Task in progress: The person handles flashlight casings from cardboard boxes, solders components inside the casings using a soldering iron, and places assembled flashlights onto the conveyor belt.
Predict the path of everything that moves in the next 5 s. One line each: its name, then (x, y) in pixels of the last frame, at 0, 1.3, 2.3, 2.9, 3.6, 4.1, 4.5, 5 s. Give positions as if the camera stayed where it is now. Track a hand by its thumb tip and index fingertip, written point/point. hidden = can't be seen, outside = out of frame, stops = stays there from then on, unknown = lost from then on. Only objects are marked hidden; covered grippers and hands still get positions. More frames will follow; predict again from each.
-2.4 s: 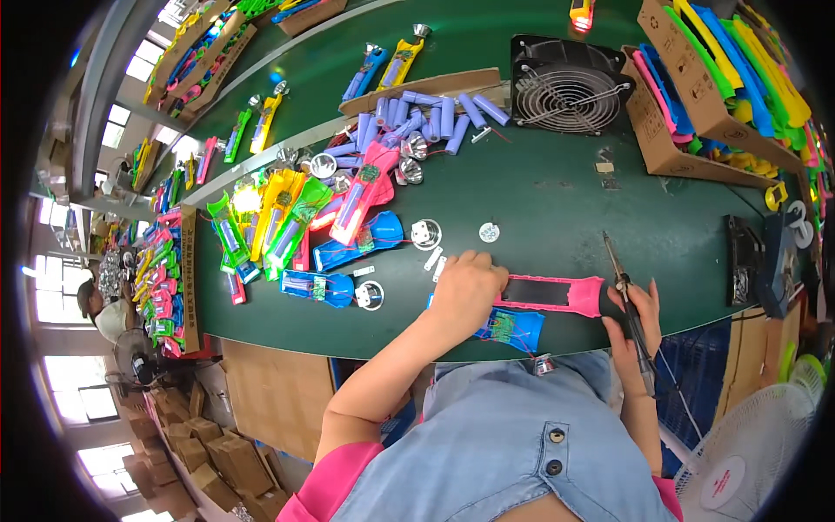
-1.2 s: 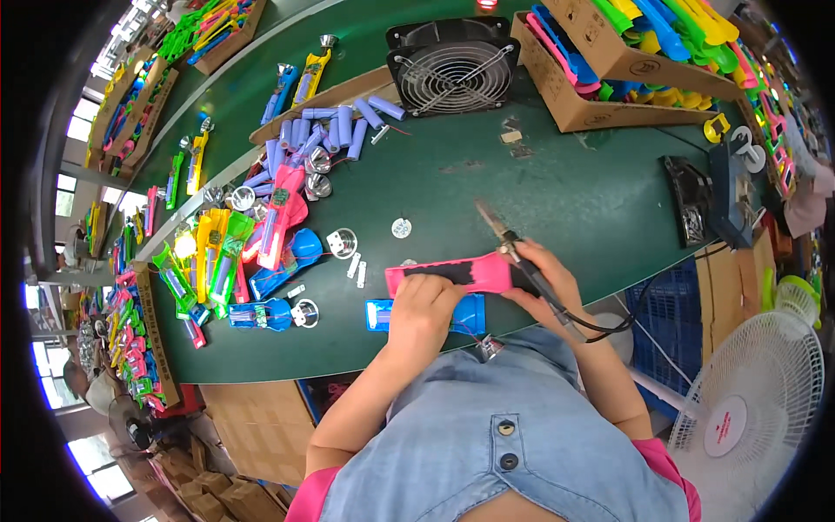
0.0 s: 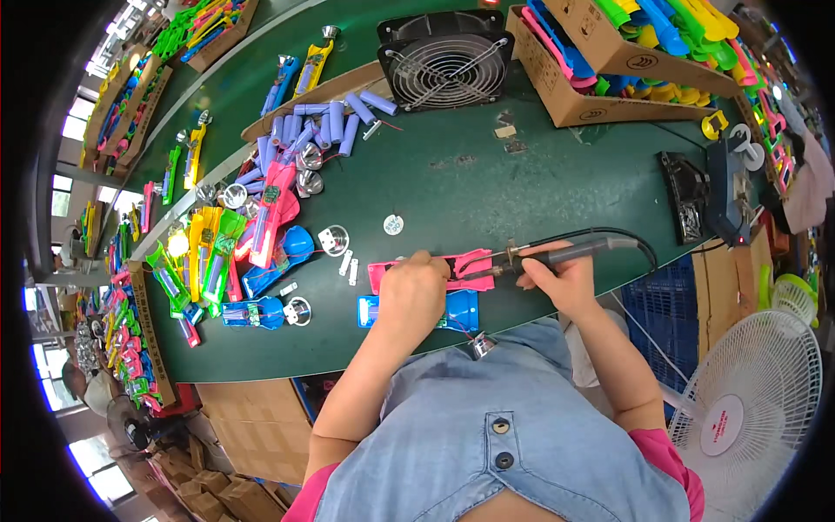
soldering iron: (538, 260) (503, 268) (507, 259) (497, 257) (562, 285) (579, 275) (587, 274) (615, 267)
left hand: (440, 276)/(442, 276) (404, 274)/(395, 267) (390, 276)/(391, 276) (389, 275)/(391, 276) (388, 274)/(389, 279) (386, 275)/(388, 279) (380, 267)/(378, 265) (375, 293)/(376, 268)
right hand: (525, 266)/(523, 255) (485, 289)/(487, 246) (481, 264)/(476, 257) (466, 266)/(462, 257) (545, 293)/(552, 271) (563, 279)/(571, 261) (566, 277)/(577, 258) (601, 262)/(607, 246)

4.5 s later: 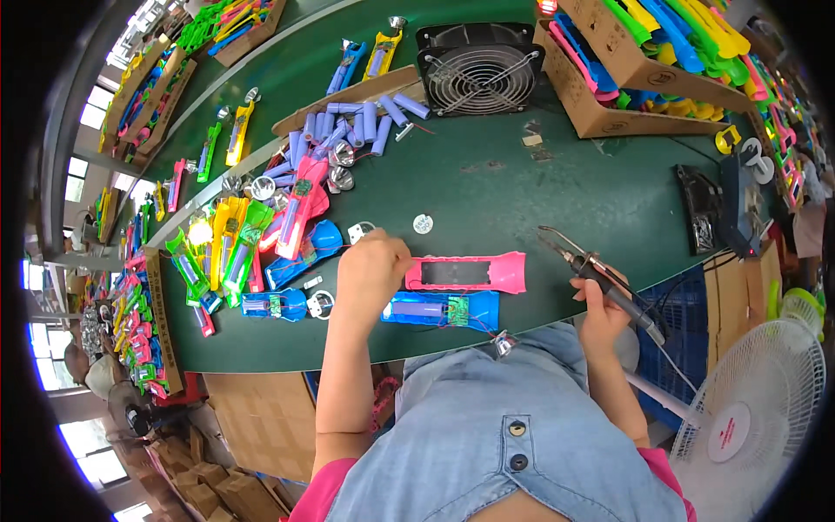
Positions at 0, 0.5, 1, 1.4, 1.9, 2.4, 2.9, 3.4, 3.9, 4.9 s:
soldering iron: (605, 281) (632, 275) (650, 253) (664, 256) (676, 243) (701, 273) (765, 89) (775, 91) (590, 240) (548, 263)
pink flashlight cover: (466, 273) (457, 281) (396, 208) (274, 40) (316, 53) stops
blue flashlight body: (440, 309) (442, 312) (420, 235) (297, 45) (324, 65) stops
blue flashlight body: (346, 68) (346, 68) (346, 68) (346, 68) (362, 46) outside (488, 298) (465, 294) (463, 303) (460, 303)
yellow flashlight cover: hidden hidden hidden hidden hidden hidden (737, 34) (713, 27) (531, 221) (483, 269)
green flashlight cover: hidden hidden hidden hidden hidden hidden hidden (685, 31) (555, 189) (555, 196)
left hand: (406, 267)/(404, 265) (400, 293)/(403, 267) (388, 265)/(345, 236) (287, 71)/(264, 74) (361, 72)/(341, 69) (326, 35)/(313, 0) (457, 328)/(460, 277) (488, 282)/(495, 269) (482, 284)/(486, 278) (446, 265)/(446, 267)
right hand: (586, 283)/(596, 265) (619, 269)/(625, 254) (644, 253)/(647, 240) (658, 254)/(664, 245) (674, 241)/(675, 234) (704, 296)/(703, 291) (737, 61)/(764, 58) (746, 90)/(754, 75) (567, 237)/(570, 218) (530, 265)/(529, 256)

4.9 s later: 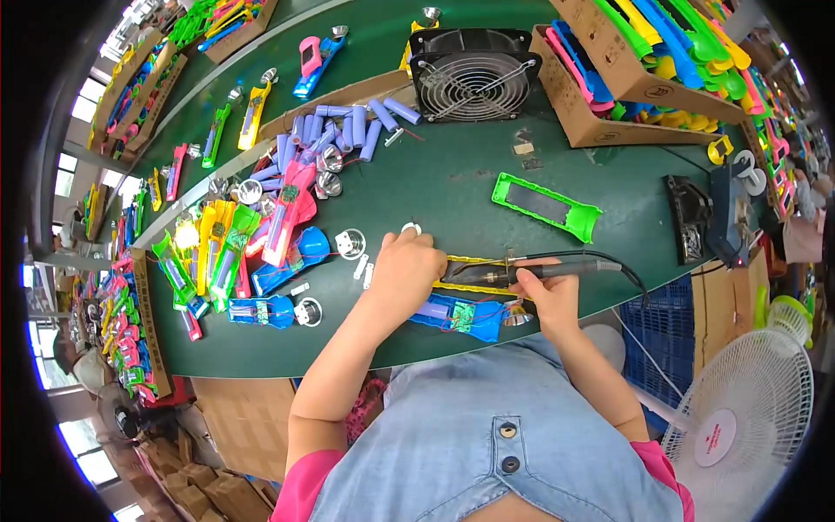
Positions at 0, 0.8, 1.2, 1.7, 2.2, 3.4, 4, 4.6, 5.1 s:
soldering iron: (538, 271) (537, 275) (554, 292) (558, 290) (542, 287) (566, 276) (506, 306) (590, 279) (606, 234)
blue flashlight body: (446, 313) (446, 313) (446, 313) (446, 313) (446, 313) (446, 313) (446, 313) (456, 299) (326, 80)
yellow flashlight cover: (472, 275) (476, 275) (483, 275) (485, 275) (458, 274) (458, 275) (460, 273) (462, 280) (306, 48)
left hand: (435, 271)/(435, 273) (434, 265)/(430, 268) (433, 265)/(430, 267) (470, 308)/(480, 292) (464, 284)/(467, 282) (462, 278)/(461, 280) (465, 294)/(463, 281) (417, 310)/(414, 277) (302, 140)/(270, 120)
right hand: (520, 273)/(518, 264) (519, 279)/(517, 266) (537, 304)/(549, 277) (535, 301)/(546, 266) (522, 299)/(528, 267) (546, 280)/(547, 267) (483, 340)/(497, 286) (564, 275)/(583, 250) (594, 234)/(608, 212)

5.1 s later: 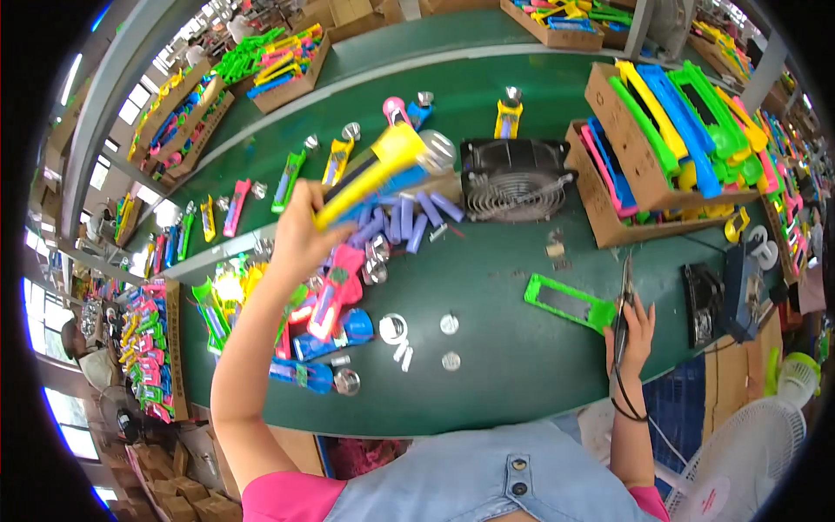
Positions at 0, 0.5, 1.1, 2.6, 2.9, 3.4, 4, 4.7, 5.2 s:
soldering iron: (622, 324) (620, 327) (616, 325) (565, 367) (561, 389) (565, 362) (559, 364) (592, 364) (582, 367)
blue flashlight body: (381, 189) (371, 92) (407, 119) stops
yellow flashlight cover: (369, 174) (364, 82) (399, 113) stops
green flashlight cover: (570, 301) (571, 308) (566, 304) (521, 337) (517, 366) (509, 364) (506, 363) (529, 366) (518, 363)
yellow flashlight body: (337, 162) (329, 163) (323, 164) (474, 387) (477, 397) stops
left hand: (348, 226)/(318, 204) (366, 122)/(343, 113) (335, 172)/(312, 165) (484, 386)/(488, 383) (468, 363)/(470, 355) (465, 357)/(464, 359) (468, 356)/(468, 358) (479, 360)/(478, 356) (474, 382)/(487, 366)
right hand: (611, 323)/(626, 304) (600, 332)/(622, 311) (593, 331)/(618, 304) (559, 368)/(559, 349) (552, 392)/(555, 376) (551, 361)/(549, 354) (540, 365)/(541, 355) (574, 386)/(591, 357) (558, 382)/(581, 351)

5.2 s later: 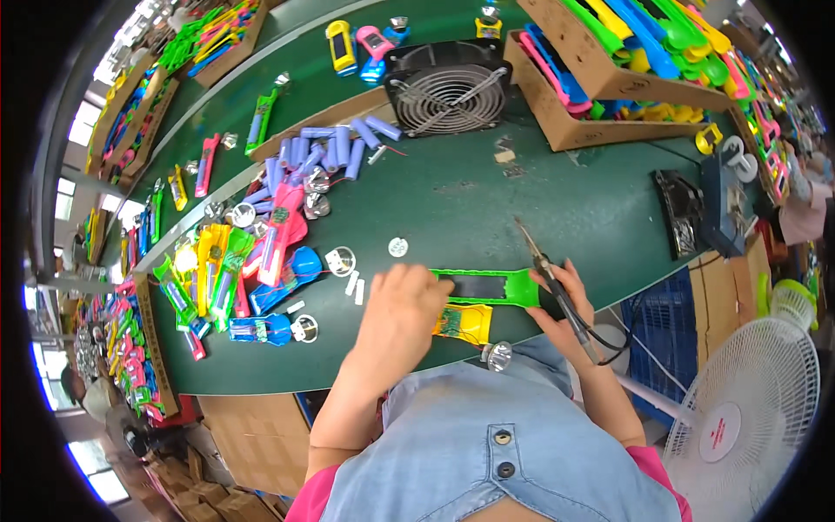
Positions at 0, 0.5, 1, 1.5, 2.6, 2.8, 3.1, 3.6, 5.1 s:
soldering iron: (556, 287) (546, 290) (570, 280) (552, 282) (497, 310) (490, 309) (530, 317) (562, 297) (485, 313)
green flashlight cover: (483, 287) (470, 286) (445, 289) stops
left hand: (434, 310)/(447, 291) (466, 320)/(476, 309) (452, 295)/(456, 294) (451, 295)/(456, 293) (453, 294)/(456, 290) (453, 293)/(457, 291) (456, 292)/(457, 292) (453, 292)/(455, 292) (451, 305)/(456, 292)
right hand: (532, 306)/(552, 268) (520, 308)/(536, 266) (550, 292)/(553, 272) (531, 289)/(529, 279) (473, 350)/(488, 287) (470, 354)/(484, 285) (493, 342)/(515, 290) (539, 299)/(541, 281) (469, 354)/(479, 286)

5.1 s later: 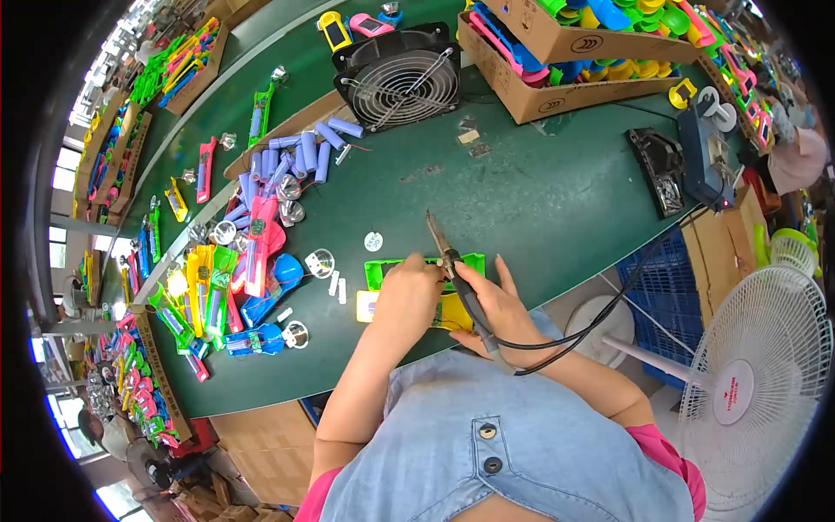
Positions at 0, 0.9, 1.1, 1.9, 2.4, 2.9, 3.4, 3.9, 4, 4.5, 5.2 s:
soldering iron: (467, 292) (574, 255) (604, 259) (593, 253) (672, 149) (667, 19) (530, 273) (515, 295) (524, 279) (505, 264) (532, 276)
green flashlight cover: (424, 271) (426, 266) (354, 172) (320, 56) stops
yellow flashlight body: (415, 309) (431, 286) (371, 202) (328, 70) stops
green flashlight body: (260, 115) (260, 115) (260, 115) (280, 104) (372, 194) (422, 305) (413, 316) stops
blue flashlight cover: hidden outside outside outside outside outside (485, 240) (458, 277) stops
left hand: (434, 289)/(438, 276) (394, 310)/(378, 289) (331, 237)/(296, 216) (291, 117)/(267, 120) (340, 228)/(326, 179) (418, 321)/(413, 293) (443, 307)/(452, 296) (401, 285)/(402, 282) stops
right hand: (458, 336)/(457, 266) (547, 260)/(563, 231) (590, 243)/(594, 228) (582, 242)/(586, 230) (638, 121)/(674, 93) (638, 8)/outside (522, 276)/(516, 254) (500, 303)/(494, 284) (499, 286)/(501, 269) (485, 270)/(484, 261) (512, 288)/(518, 269)

